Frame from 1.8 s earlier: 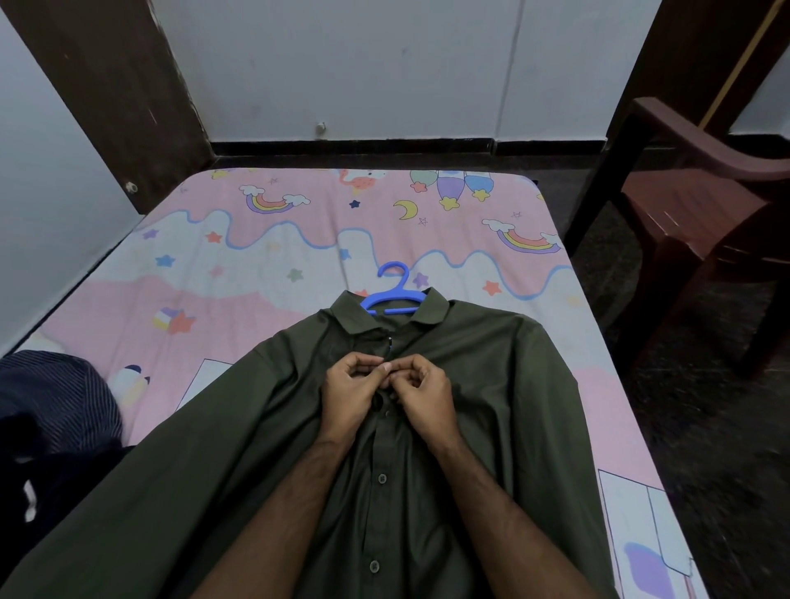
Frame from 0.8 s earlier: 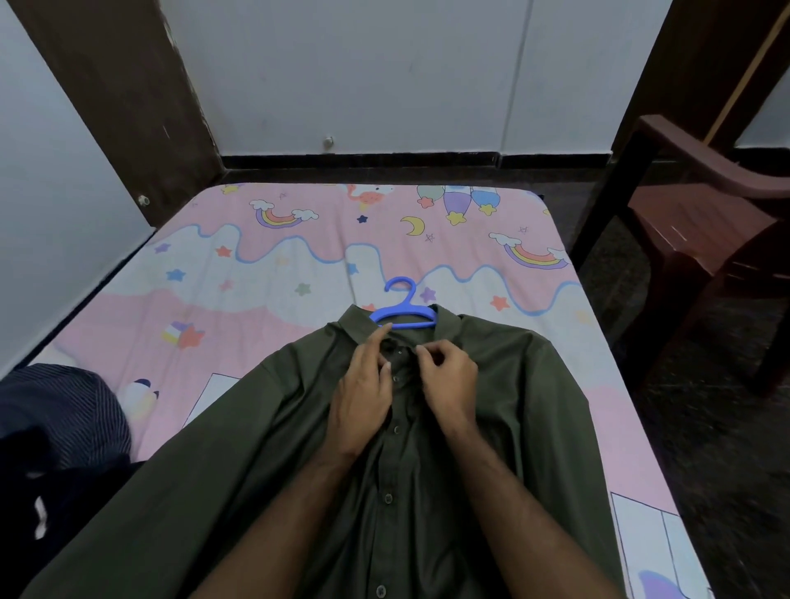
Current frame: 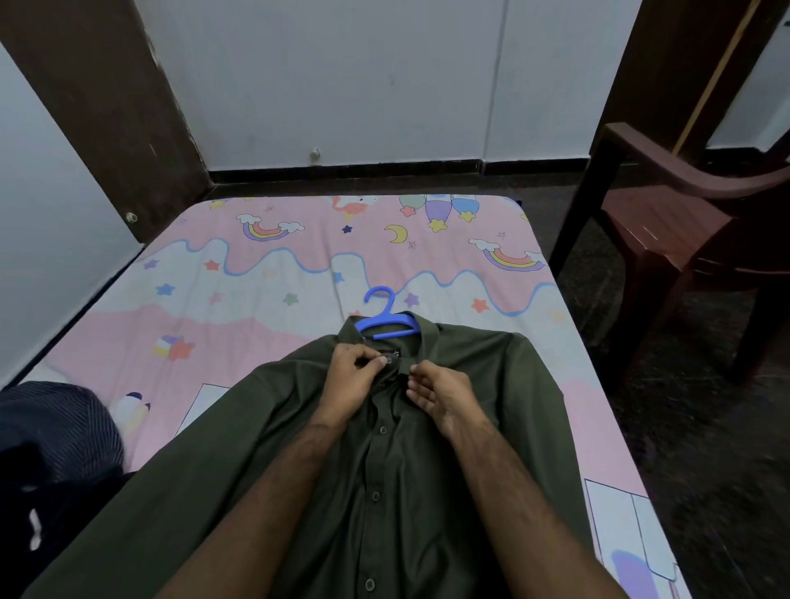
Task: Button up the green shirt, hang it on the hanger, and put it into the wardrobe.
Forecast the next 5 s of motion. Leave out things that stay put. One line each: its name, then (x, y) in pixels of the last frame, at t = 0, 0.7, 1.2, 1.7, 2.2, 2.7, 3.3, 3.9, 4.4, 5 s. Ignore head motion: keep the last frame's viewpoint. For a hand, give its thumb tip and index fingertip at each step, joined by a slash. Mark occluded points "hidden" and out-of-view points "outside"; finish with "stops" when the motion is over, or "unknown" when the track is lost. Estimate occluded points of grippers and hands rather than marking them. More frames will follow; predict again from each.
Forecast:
green button-up shirt: (383, 475) (381, 479) (381, 478) (380, 480) (380, 471) (390, 444) (410, 244) hidden hidden hidden
blue plastic hanger: (386, 319) (386, 319) (386, 319) (386, 319) (386, 319) (385, 324) outside hidden hidden hidden
left hand: (385, 360)/(383, 362) (388, 371)/(386, 370) (389, 375)/(387, 377) (385, 385)/(388, 379) (388, 367)/(389, 369) (367, 347)/(358, 328) outside unknown
right hand: (411, 371)/(410, 372) (392, 381)/(398, 383) (404, 384)/(400, 383) (397, 382)/(400, 386) (420, 380)/(409, 375) (452, 348)/(455, 334) outside unknown

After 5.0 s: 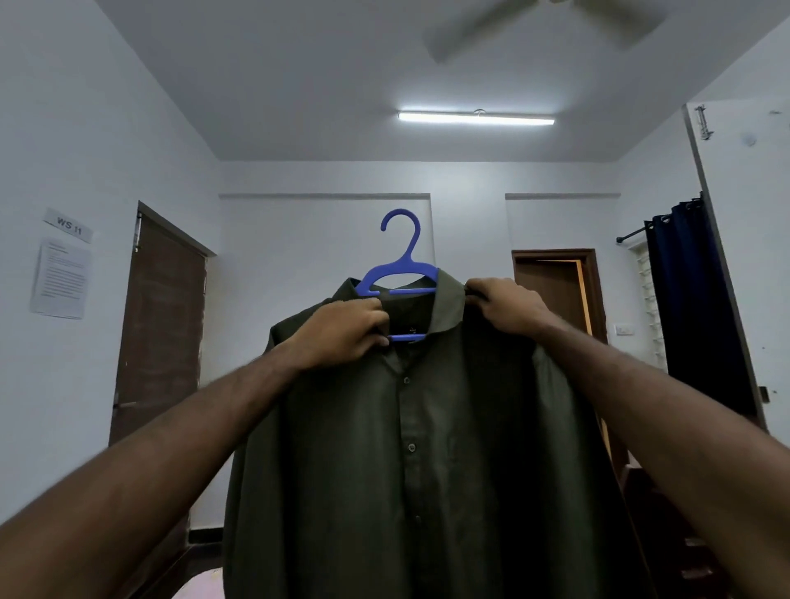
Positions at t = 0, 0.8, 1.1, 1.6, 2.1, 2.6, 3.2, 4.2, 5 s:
green button-up shirt: (413, 451) (407, 436) (400, 405) (413, 382) (449, 434) (595, 418) (777, 216) outside outside
blue plastic hanger: (404, 267) (411, 242) (413, 206) (426, 183) (461, 259) (596, 281) (756, 125) outside outside
left hand: (389, 338)/(385, 334) (330, 277)/(328, 290) (312, 235)/(316, 244) (303, 237)/(310, 218) (376, 286)/(366, 296) (535, 292)/(524, 302) (692, 156)/(683, 160) outside outside
right hand: (466, 293)/(463, 296) (471, 278)/(473, 287) (477, 249)/(472, 251) (480, 220)/(463, 216) (509, 288)/(498, 288) (641, 307)/(638, 310) outside outside outside

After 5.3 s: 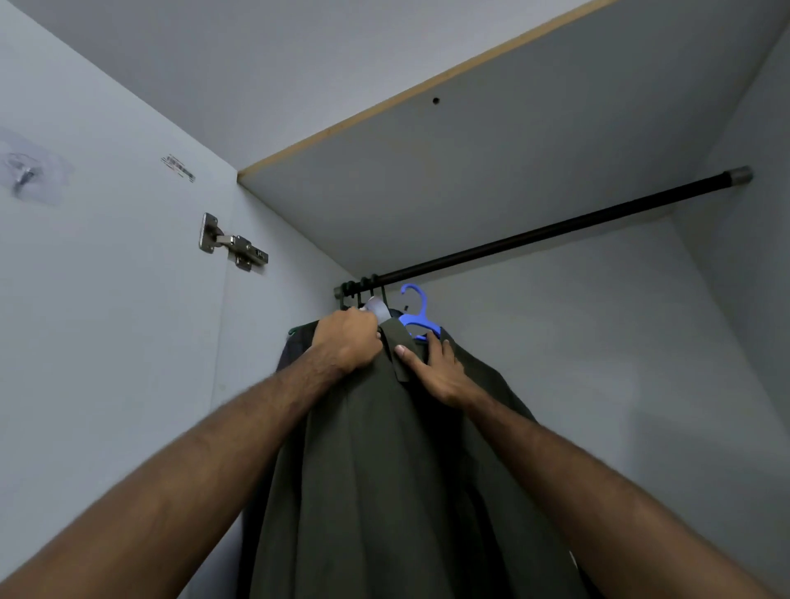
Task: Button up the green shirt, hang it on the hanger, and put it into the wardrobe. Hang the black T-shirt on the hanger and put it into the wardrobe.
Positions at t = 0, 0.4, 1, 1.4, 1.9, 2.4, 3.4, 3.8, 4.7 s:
green button-up shirt: (401, 469) (390, 451) (396, 437) (396, 441) (412, 503) (412, 503) (412, 503) hidden hidden
blue plastic hanger: (420, 320) (414, 314) (399, 305) (386, 303) (392, 305) (392, 305) hidden hidden hidden
left hand: (375, 328)/(365, 323) (376, 321)/(371, 312) (377, 312)/(371, 310) (369, 317)/(365, 310) (398, 411)/(401, 378) outside outside unknown
right hand: (396, 347)/(428, 332) (401, 336)/(422, 328) (394, 320)/(402, 310) (383, 326)/(392, 314) (405, 433)/(426, 392) (471, 578)/(462, 535) outside unknown

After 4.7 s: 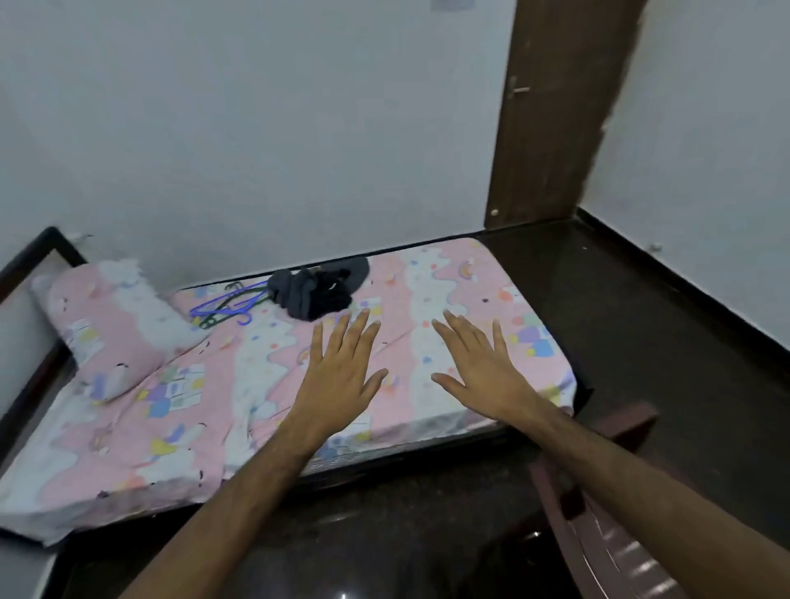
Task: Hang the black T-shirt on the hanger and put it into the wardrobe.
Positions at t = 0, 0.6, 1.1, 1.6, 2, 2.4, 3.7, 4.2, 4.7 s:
black NASA T-shirt: (328, 294) (328, 294) (328, 294) (328, 294) (328, 294) (304, 292) (315, 387) (309, 357) (316, 323)
left hand: (382, 369)/(370, 329) (291, 276)/(291, 257) (339, 220)/(342, 211) (335, 255)/(340, 243) (315, 283)/(316, 277) (284, 291)/(293, 275) (314, 347)/(320, 351) (308, 307)/(304, 309) (282, 275)/(289, 261)
right hand: (433, 371)/(438, 322) (340, 282)/(348, 252) (376, 233)/(390, 214) (373, 270)/(386, 255) (317, 297)/(333, 288) (292, 302)/(302, 302) (307, 404)/(312, 409) (298, 333)/(315, 325) (308, 309)/(313, 311)

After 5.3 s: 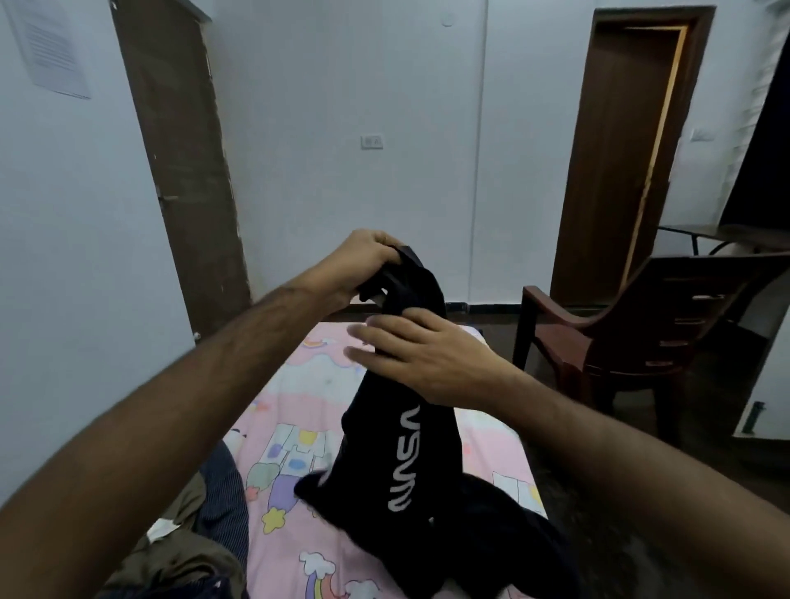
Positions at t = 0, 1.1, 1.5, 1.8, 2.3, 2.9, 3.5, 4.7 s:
black NASA T-shirt: (413, 463) (458, 357) (428, 341) (390, 316) (381, 316) (406, 449) (401, 494) (401, 494)
left hand: (397, 262)/(408, 259) (419, 322)/(406, 311) (296, 226)/(308, 213) (237, 102)/(242, 109) (276, 93)/(279, 97) (363, 344)/(361, 341) (353, 458)/(354, 436) outside
right hand: (400, 355)/(359, 342) (543, 206)/(497, 191) (509, 170)/(509, 188) (548, 75)/(526, 95) (569, 82)/(546, 108) (469, 346)/(479, 356) (443, 424)/(446, 409) outside

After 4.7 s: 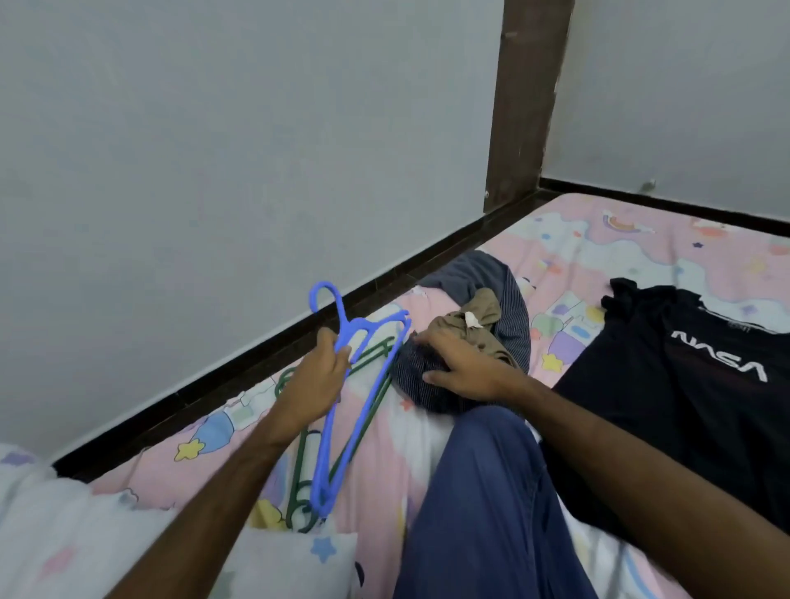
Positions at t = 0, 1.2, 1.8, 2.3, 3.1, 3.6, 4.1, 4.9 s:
black NASA T-shirt: (685, 414) (685, 414) (688, 414) (719, 401) (714, 394) (744, 367) outside outside
blue plastic hanger: (352, 371) outside outside outside outside outside outside outside
left hand: (344, 348)/(335, 356) (727, 334)/(739, 325) (726, 338)/(720, 327) (761, 312)/(763, 305) (702, 276)/(690, 275) (741, 283)/(755, 285) outside outside
right hand: (427, 377)/(419, 342) outside outside outside outside outside outside unknown

